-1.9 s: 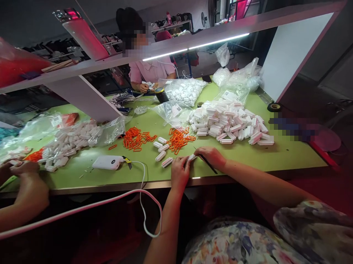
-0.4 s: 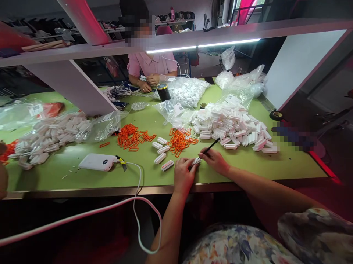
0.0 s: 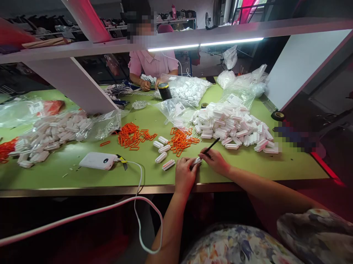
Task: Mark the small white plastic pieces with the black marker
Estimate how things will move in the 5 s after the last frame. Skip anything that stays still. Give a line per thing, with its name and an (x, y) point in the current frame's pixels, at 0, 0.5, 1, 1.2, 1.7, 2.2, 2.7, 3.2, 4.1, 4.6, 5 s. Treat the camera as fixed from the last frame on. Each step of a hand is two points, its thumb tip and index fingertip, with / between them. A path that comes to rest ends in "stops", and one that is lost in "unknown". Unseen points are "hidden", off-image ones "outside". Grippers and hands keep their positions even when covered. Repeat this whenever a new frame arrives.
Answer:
black marker: (210, 147) (201, 153) (212, 145) (212, 145) (205, 152) (212, 146) (210, 148) (212, 147) (210, 149) (206, 150) (209, 149)

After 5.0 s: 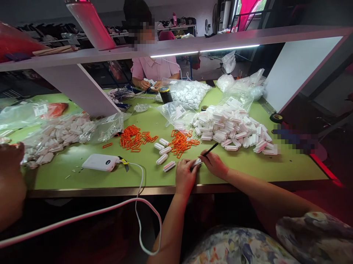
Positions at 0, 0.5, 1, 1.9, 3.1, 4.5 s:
black marker: (209, 150) (206, 151) (208, 150) (208, 149) (208, 149) (230, 134)
left hand: (196, 165)/(197, 161) (196, 165)/(197, 161) (196, 165)/(197, 161) (196, 165)/(197, 161) (196, 165)/(197, 161) (176, 167)/(175, 162)
right hand: (199, 157)/(199, 159) (197, 158)/(198, 160) (199, 156)/(199, 159) (199, 155)/(200, 158) (199, 155)/(200, 158) (225, 125)/(224, 126)

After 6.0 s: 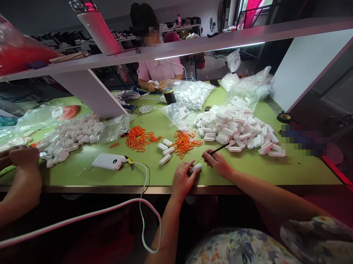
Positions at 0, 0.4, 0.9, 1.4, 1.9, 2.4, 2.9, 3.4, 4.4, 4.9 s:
black marker: (217, 150) (214, 152) (212, 153) (206, 158) (209, 156) (210, 157) (207, 157) (210, 154) (208, 157) (203, 159)
right hand: (203, 152)/(203, 158) (200, 157)/(204, 161) (200, 159)/(203, 163) (197, 162)/(199, 164) (199, 161)/(200, 164) (199, 161)/(200, 164) (197, 162)/(199, 165) (200, 159)/(201, 162) (198, 161)/(199, 163) (196, 162)/(198, 165)

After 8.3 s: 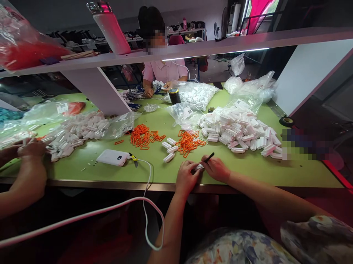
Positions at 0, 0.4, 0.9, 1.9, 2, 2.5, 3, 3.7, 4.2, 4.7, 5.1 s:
black marker: (208, 159) (210, 157) (212, 157) (208, 161) (206, 162) (214, 153) (210, 156) (212, 156) (206, 160) (211, 156) (205, 162)

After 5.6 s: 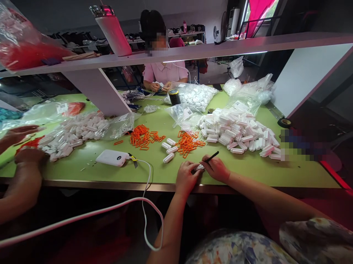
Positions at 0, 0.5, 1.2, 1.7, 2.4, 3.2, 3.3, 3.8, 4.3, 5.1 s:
black marker: (211, 158) (203, 164) (210, 158) (202, 161) (213, 156) (214, 153) (214, 153) (211, 157) (204, 159) (215, 153)
left hand: (200, 170)/(201, 166) (199, 170)/(200, 167) (200, 170)/(200, 166) (199, 170)/(200, 167) (195, 166)/(195, 156) (200, 170)/(200, 166) stops

